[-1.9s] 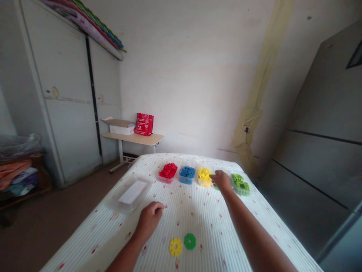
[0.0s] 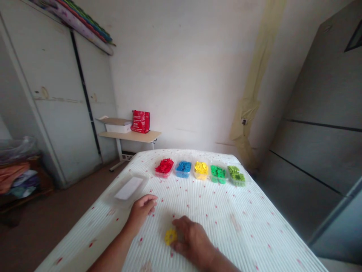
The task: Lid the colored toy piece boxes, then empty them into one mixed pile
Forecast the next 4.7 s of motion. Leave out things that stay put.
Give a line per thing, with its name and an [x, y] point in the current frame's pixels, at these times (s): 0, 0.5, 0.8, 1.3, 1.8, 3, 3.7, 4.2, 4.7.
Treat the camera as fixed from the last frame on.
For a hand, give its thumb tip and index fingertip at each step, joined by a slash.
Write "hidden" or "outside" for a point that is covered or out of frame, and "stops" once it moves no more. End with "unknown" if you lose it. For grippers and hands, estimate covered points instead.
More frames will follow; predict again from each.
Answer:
yellow snowflake disc: [171, 237] [168, 245] [182, 216] hidden hidden hidden hidden hidden hidden
box of red pieces: [165, 168] [165, 168] [165, 168] [165, 168] [165, 168] [162, 171] hidden hidden [182, 221]
left hand: [156, 202]/[157, 201] [157, 203]/[159, 203] [157, 203]/[159, 202] [157, 204]/[160, 205] [113, 194]/[112, 188] [113, 196]/[107, 191] unknown
right hand: [176, 247]/[172, 227] [170, 263]/[164, 235] [185, 224]/[181, 210] [206, 196]/[206, 202] [209, 201]/[209, 206] [165, 179]/[166, 178] unknown

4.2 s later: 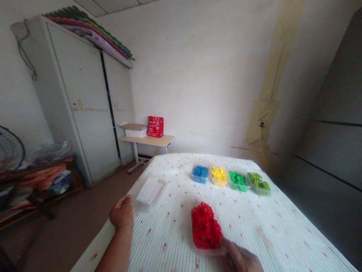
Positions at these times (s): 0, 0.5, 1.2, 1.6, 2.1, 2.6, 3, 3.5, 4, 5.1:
clear lid with label: hidden [149, 184] [209, 211] [206, 222] [206, 222] [207, 221] [206, 221] [207, 221] [208, 224] [207, 225]

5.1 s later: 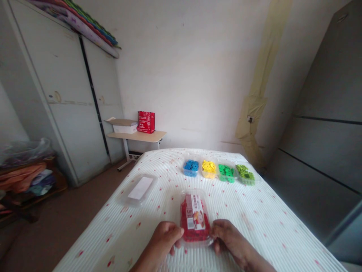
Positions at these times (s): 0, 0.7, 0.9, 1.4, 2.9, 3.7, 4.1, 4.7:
box of red pieces: [195, 222] [195, 221] [195, 221] [196, 218] [195, 211] stops
clear lid with label: [195, 215] [195, 213] [195, 214] [196, 210] [195, 204] stops
left hand: [183, 227]/[180, 239] [188, 236]/[177, 242] [188, 239]/[177, 242] [188, 239]/[180, 240] [187, 222]/[183, 229] [188, 222]/[184, 229] [189, 219]/[181, 231] [181, 210]/[173, 200]
right hand: [213, 233]/[215, 238] [209, 238]/[211, 239] [209, 240]/[210, 239] [208, 239]/[208, 239] [205, 226]/[206, 237] [206, 227]/[206, 234] [207, 218]/[207, 233] [209, 209]/[209, 207]

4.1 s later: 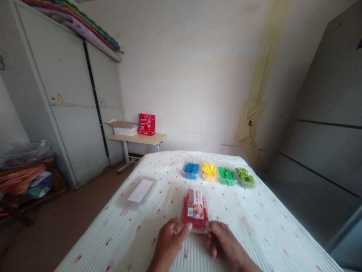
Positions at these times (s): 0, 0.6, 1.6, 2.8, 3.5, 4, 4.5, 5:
box of red pieces: [195, 213] [195, 213] [196, 213] [206, 215] stops
clear lid with label: [195, 206] [195, 206] [196, 206] [206, 206] [207, 209] stops
left hand: [189, 223]/[180, 235] [181, 213]/[173, 203] [181, 200]/[179, 209] [194, 206]/[188, 199] [194, 215]/[191, 198] [200, 208]/[195, 198] [200, 210]/[196, 195] [202, 210]/[196, 195]
right hand: [207, 221]/[207, 237] [209, 212]/[209, 211] [208, 203]/[210, 212] [215, 204]/[215, 196] [221, 208]/[217, 203] [215, 190]/[218, 195] [207, 185]/[206, 188] [206, 186]/[205, 187]

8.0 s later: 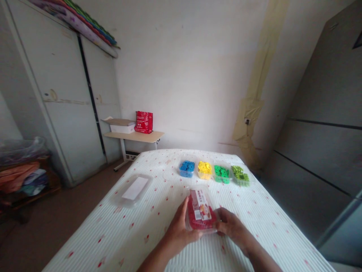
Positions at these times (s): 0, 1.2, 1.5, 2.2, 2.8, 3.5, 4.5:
left hand: [198, 235]/[187, 198] [196, 234]/[187, 199] [197, 233]/[187, 199] [187, 209]/[185, 212] [187, 208]/[184, 212] [187, 209]/[185, 209] [188, 209]/[187, 204]
right hand: [213, 224]/[217, 223] [211, 225]/[209, 215] [212, 221]/[210, 212] [211, 205]/[215, 208] [211, 203]/[214, 209] [192, 219]/[204, 200] [186, 219]/[199, 199]

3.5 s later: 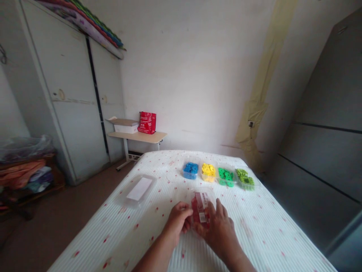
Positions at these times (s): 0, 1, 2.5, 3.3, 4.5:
box of red pieces: [203, 214] [201, 214] [293, 243] [287, 219] [287, 219]
clear lid with label: [204, 209] [202, 208] [295, 236] [289, 216] [289, 216]
box of blue pieces: [191, 170] [191, 170] [191, 170] [191, 168] [170, 169]
box of yellow pieces: [208, 172] [208, 172] [208, 172] [208, 172] [187, 170]
box of green pieces: [226, 177] [226, 177] [226, 177] [226, 177] [203, 170]
box of lime green pieces: [245, 179] [245, 179] [245, 179] [242, 175] [222, 172]
left hand: [192, 211]/[190, 211] [193, 211]/[192, 206] [203, 218]/[202, 213] [195, 176]/[202, 173] [173, 175]/[181, 171]
right hand: [197, 222]/[208, 203] [190, 222]/[203, 202] [295, 257]/[293, 229] [239, 176]/[241, 175] [213, 171]/[214, 171]

